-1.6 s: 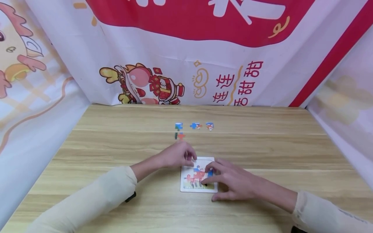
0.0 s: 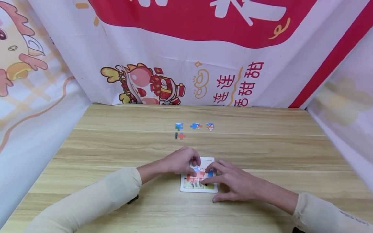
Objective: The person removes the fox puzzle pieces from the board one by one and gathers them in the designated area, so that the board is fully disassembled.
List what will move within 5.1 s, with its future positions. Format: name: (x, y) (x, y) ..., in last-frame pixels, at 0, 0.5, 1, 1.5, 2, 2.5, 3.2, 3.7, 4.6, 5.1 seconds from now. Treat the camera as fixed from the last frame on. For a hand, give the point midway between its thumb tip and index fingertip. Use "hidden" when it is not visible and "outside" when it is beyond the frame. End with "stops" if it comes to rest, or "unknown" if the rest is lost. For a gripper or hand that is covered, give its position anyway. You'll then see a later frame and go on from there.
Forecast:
orange and blue puzzle piece: (199, 173) (199, 172) (197, 167) (198, 146) (197, 139) stops
left hand: (196, 170) (194, 169) (196, 160) (196, 141) (196, 135) (195, 133) (194, 133) (194, 136) (194, 179) (196, 186)
right hand: (203, 191) (202, 190) (203, 190) (203, 190) (203, 190) (203, 190) (203, 190) (203, 190) (205, 176) (203, 172)

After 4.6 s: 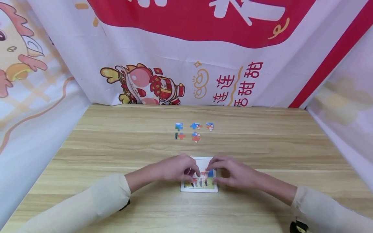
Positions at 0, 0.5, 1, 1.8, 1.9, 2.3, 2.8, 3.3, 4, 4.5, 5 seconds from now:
orange, white and blue puzzle piece: (209, 173) (208, 173) (208, 172) (207, 173) (207, 173) (207, 173) (207, 173) (207, 173) (210, 159) (213, 145) (212, 138)
left hand: (195, 179) (196, 186) stops
right hand: (206, 176) (203, 172) (203, 173) (203, 172) (204, 171) (205, 171) (204, 170) (205, 170) (209, 155) (210, 141) (210, 135)

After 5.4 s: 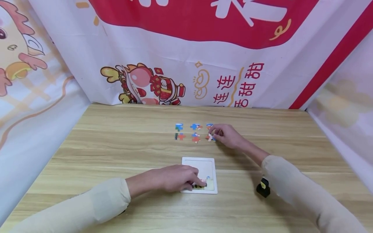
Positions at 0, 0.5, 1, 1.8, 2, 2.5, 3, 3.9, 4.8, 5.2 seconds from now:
yellow-green and orange corner puzzle piece: hidden hidden hidden (189, 183) (189, 183) (189, 184) (189, 183) (189, 184) (181, 162) (179, 152)
left hand: (197, 187) (197, 187) (197, 187) (188, 180) (187, 181) (186, 182) (186, 182) (186, 180) (179, 157) (177, 147)
right hand: (208, 135) (208, 136) (209, 137) (204, 178) (203, 184) (200, 186) stops

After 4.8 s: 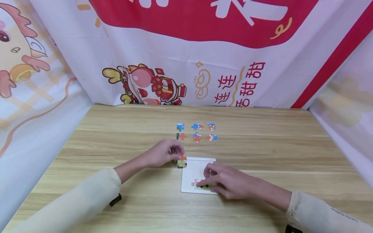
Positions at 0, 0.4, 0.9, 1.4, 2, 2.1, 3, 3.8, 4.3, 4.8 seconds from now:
yellow-green and orange corner puzzle piece: (182, 162) (180, 152) (180, 148) (179, 148) hidden hidden (179, 148) stops
left hand: (180, 157) (178, 147) (178, 145) (179, 146) (183, 155) (184, 159) (190, 179) (196, 184) stops

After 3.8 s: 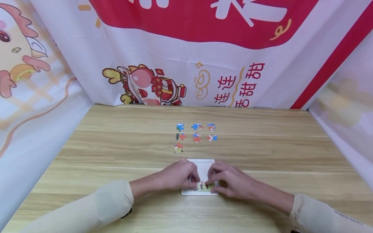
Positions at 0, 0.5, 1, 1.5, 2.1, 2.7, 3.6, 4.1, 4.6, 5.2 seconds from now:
yellow puzzle piece with fox legs: (200, 186) (200, 187) (200, 186) (198, 184) (195, 167) (199, 153) (200, 148) stops
left hand: (196, 184) (195, 185) (195, 184) (194, 180) (192, 164) (195, 151) (196, 146) (195, 146) (195, 149) (193, 165)

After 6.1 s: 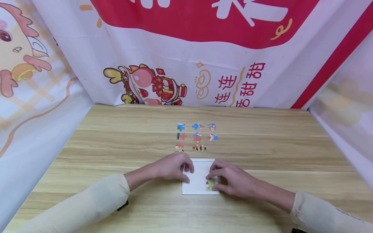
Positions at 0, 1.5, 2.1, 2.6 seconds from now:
yellow-green corner puzzle piece: (211, 185) (214, 163) (214, 149) hidden
right hand: (206, 184) (210, 158) (211, 145) unknown

